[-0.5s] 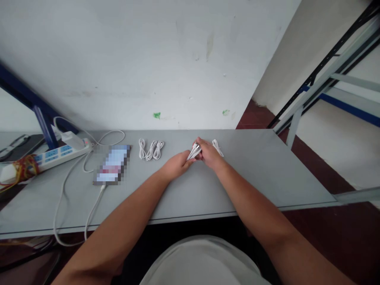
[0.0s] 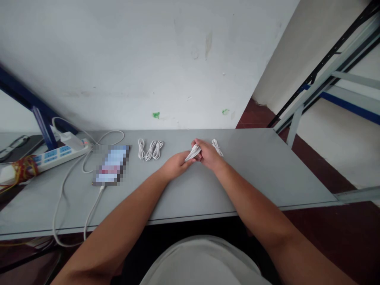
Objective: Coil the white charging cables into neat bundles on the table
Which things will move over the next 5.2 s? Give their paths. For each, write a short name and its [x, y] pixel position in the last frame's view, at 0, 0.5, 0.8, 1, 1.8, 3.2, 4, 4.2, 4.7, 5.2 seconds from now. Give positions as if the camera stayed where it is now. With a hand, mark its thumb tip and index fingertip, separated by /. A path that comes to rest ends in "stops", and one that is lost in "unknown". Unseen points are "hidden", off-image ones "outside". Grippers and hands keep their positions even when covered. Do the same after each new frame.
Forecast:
white coiled charging cable: [193, 153] [192, 149] [190, 150] [193, 148] [184, 143] [192, 149] [189, 146] [190, 146] [190, 144] [194, 145]
left hand: [195, 160]/[198, 159] [192, 157]/[193, 159] [194, 156]/[193, 162] [192, 151]/[193, 161] [185, 146]/[184, 154] [191, 155]/[192, 161] [188, 152]/[189, 157] stops
right hand: [195, 138]/[194, 148] [186, 147]/[186, 150] [187, 146]/[191, 151] [190, 143]/[192, 150] unknown

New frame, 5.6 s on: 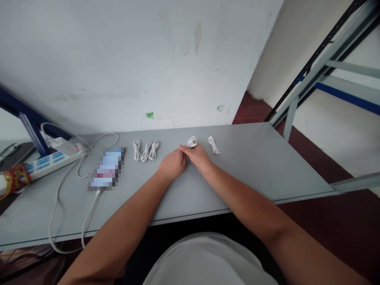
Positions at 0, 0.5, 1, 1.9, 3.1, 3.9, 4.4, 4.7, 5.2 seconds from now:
white coiled charging cable: [191, 144] [191, 144] [188, 143] [187, 143] [182, 147] stops
left hand: [185, 154]/[186, 155] [186, 155]/[187, 156] [184, 153]/[185, 157] [184, 150]/[185, 153] [183, 149]/[184, 148] [183, 148]/[184, 145] [183, 148]/[182, 145] stops

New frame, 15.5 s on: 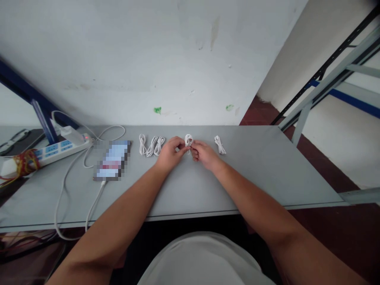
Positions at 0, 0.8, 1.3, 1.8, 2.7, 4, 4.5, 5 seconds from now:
white coiled charging cable: [189, 144] [187, 144] [190, 144] [211, 138] [216, 143] stops
white coiled charging cable: [159, 146] [159, 146] [159, 146] [161, 145] [164, 144] [186, 143] stops
left hand: [190, 147]/[187, 148] [188, 143]/[187, 148] [188, 145]/[189, 148] [167, 142]/[164, 141] [167, 148]/[165, 147] [188, 146]/[188, 143] [187, 146]/[187, 140] [187, 146]/[186, 140]
right hand: [190, 143]/[192, 148] [186, 148]/[188, 144] [191, 143]/[193, 147] [212, 141]/[214, 142] [197, 145]/[197, 145] [190, 147]/[190, 148] stops

